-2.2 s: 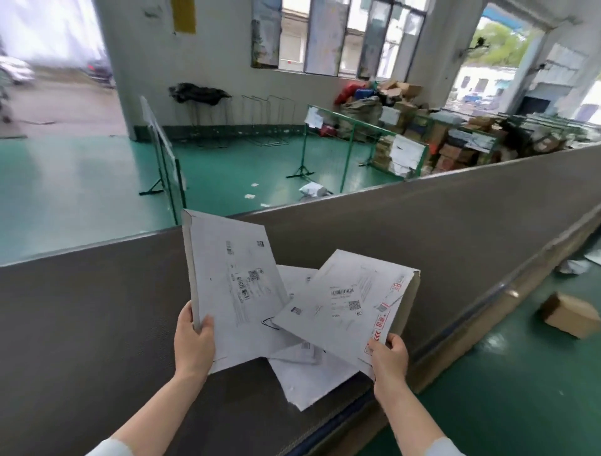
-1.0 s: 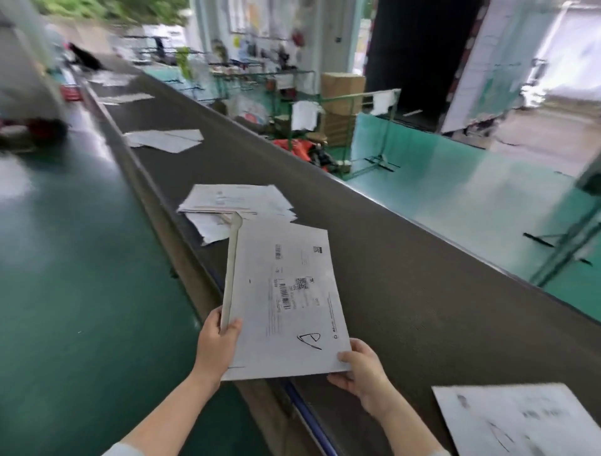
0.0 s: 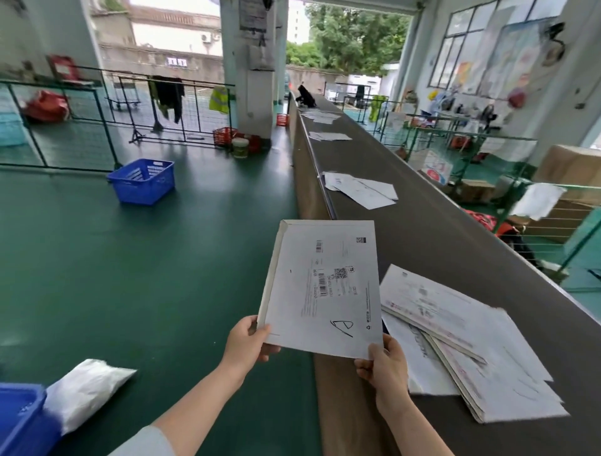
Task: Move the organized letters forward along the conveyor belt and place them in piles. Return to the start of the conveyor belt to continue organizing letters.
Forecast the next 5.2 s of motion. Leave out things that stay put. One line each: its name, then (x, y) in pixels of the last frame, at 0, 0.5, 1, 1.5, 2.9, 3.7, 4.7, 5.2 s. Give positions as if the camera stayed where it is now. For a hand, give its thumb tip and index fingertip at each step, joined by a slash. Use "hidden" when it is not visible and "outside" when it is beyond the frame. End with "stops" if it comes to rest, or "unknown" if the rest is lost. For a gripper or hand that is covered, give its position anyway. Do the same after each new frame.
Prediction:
white envelope marked A: (324, 285) (312, 200) (303, 166) (334, 166) hidden hidden hidden hidden
left hand: (267, 326)/(269, 322) (276, 223)/(278, 226) (274, 177)/(277, 178) (308, 161)/(311, 163) (278, 119)/(279, 119) (277, 107)/(279, 107) (291, 105)/(293, 105) (303, 106)/(304, 108)
right hand: (373, 349)/(371, 336) (344, 234)/(343, 229) (321, 191)/(321, 188) (338, 181)/(346, 181) (293, 123)/(294, 124) (292, 111)/(292, 112) (302, 108)/(304, 110) (310, 109)/(312, 111)

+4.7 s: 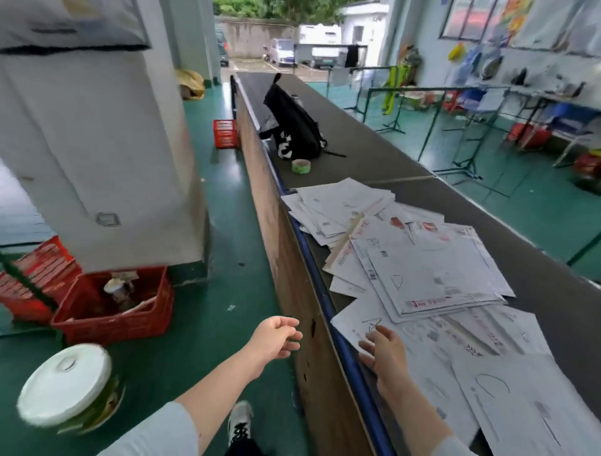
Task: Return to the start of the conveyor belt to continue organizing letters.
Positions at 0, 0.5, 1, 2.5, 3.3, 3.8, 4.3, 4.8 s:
white envelope marked D with red strip: (437, 273) (437, 273) (420, 273) (400, 264) (393, 292) (391, 358) (384, 355) (359, 370)
left hand: (287, 328)/(298, 325) (337, 253)/(341, 255) (358, 251)/(358, 254) (361, 231)/(361, 233) (408, 239)/(408, 248) (415, 300)/(431, 296) (413, 310)/(402, 304) (391, 329)/(387, 327)
right hand: (370, 335)/(374, 329) (392, 289)/(404, 293) (419, 287)/(427, 294) (409, 276)/(416, 269) (414, 298)/(417, 308) (400, 376)/(401, 374) (409, 385)/(410, 389) (371, 411)/(371, 417)

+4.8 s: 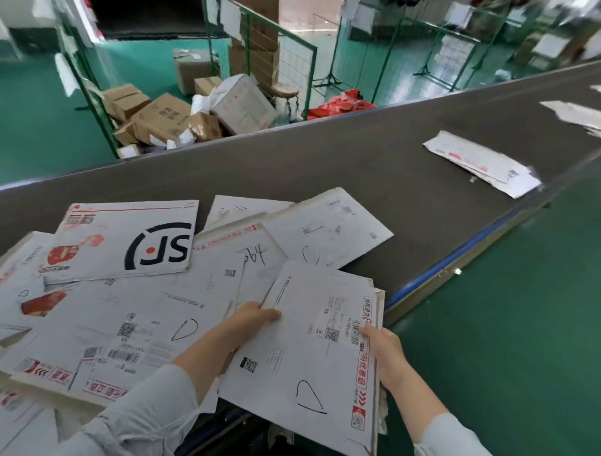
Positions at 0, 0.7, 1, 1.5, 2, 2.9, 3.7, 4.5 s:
white envelope marked D with red strip: (308, 350) (386, 330) (401, 252) (421, 174) (372, 191) (355, 216) (369, 174) (392, 246)
left hand: (278, 313)/(274, 318) (360, 288)/(359, 285) (380, 220)/(377, 222) (395, 155)/(375, 169) (341, 165)/(338, 174) (334, 204)/(320, 209) (326, 197)/(327, 186) (350, 243)/(347, 242)
right hand: (358, 332)/(357, 333) (443, 330)/(440, 332) (458, 247)/(454, 257) (472, 175)/(468, 194) (411, 183)/(409, 183) (384, 219)/(383, 222) (401, 201)/(401, 190) (446, 250)/(438, 248)

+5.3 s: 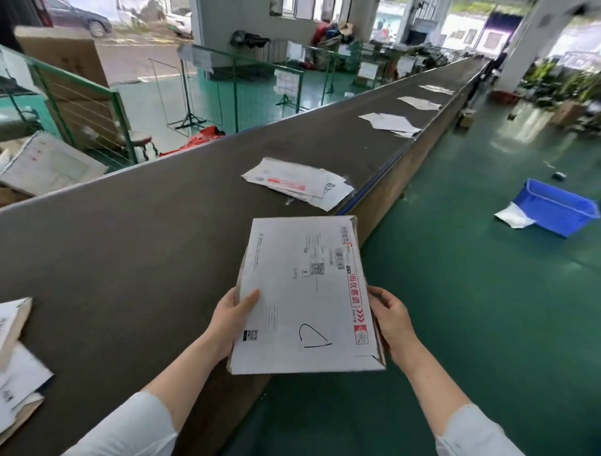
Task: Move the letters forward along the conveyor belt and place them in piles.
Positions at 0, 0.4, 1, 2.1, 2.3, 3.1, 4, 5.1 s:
white envelope marked D with red strip: (305, 293) (374, 235) (459, 168) (487, 126) (492, 121) (495, 106) (487, 94) (478, 78)
white envelope marked B with blue print: hidden hidden (415, 191) (459, 140) (463, 131) (474, 108) (471, 93) (464, 76)
left hand: (260, 291)/(256, 287) (335, 243)/(322, 230) (408, 176)/(403, 172) (458, 131)/(450, 132) (461, 124)/(458, 125) (471, 109)/(469, 108) (467, 98)/(465, 98) (464, 82)/(461, 82)
right hand: (358, 292)/(356, 292) (403, 255)/(401, 251) (477, 184)/(473, 181) (499, 135)/(495, 133) (503, 129)/(500, 128) (502, 113)/(500, 114) (492, 101)/(492, 98) (484, 83)/(483, 81)

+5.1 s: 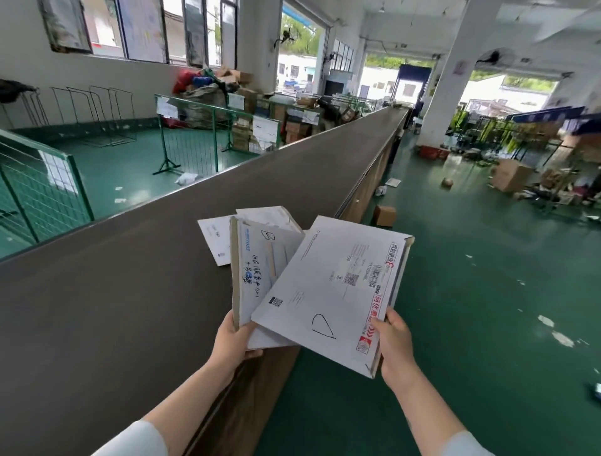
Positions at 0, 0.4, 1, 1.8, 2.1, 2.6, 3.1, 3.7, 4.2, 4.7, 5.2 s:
white envelope marked D with red strip: (336, 290) (302, 251) (255, 242) (231, 249) stops
white envelope marked B with blue print: (266, 273) (222, 231) (163, 255) (132, 338) outside hidden hidden hidden hidden hidden hidden
left hand: (257, 317)/(249, 307) (214, 275)/(204, 263) (182, 287)/(168, 287) (181, 384)/(162, 396) outside unknown
right hand: (371, 320)/(368, 301) (327, 259)/(324, 247) (264, 232)/(263, 219) (189, 301)/(182, 298) (116, 393)/(112, 390) unknown

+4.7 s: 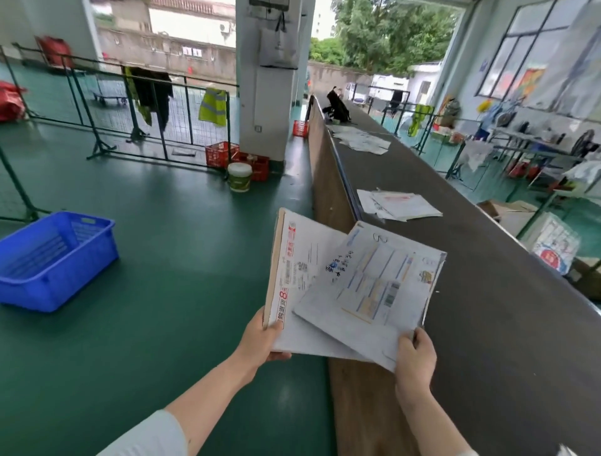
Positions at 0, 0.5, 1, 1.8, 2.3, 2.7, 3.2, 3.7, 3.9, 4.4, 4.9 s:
white envelope marked B with blue print: (374, 287) (371, 217) (387, 186) (390, 188) (390, 188) (390, 188) hidden hidden hidden hidden hidden
white envelope marked A with red print: (300, 277) (322, 216) (346, 177) (389, 174) (419, 199) (446, 233) (445, 317) outside outside outside outside
white envelope marked C: hidden hidden hidden hidden hidden (418, 194) (445, 262) (554, 375) outside outside hidden
left hand: (281, 321)/(281, 305) (302, 228)/(303, 222) (328, 175)/(328, 172) (362, 159)/(365, 158) (390, 176)/(395, 175) (404, 195)/(407, 197) (420, 249)/(430, 256) (499, 341)/(513, 350) (551, 356)/(570, 365) outside unknown
right hand: (408, 333)/(397, 330) (387, 234)/(381, 235) (391, 196)/(387, 196) (386, 176)/(394, 182) (404, 194)/(406, 194) (417, 223)/(419, 224) (388, 300)/(396, 302) (418, 454)/outside outside outside unknown

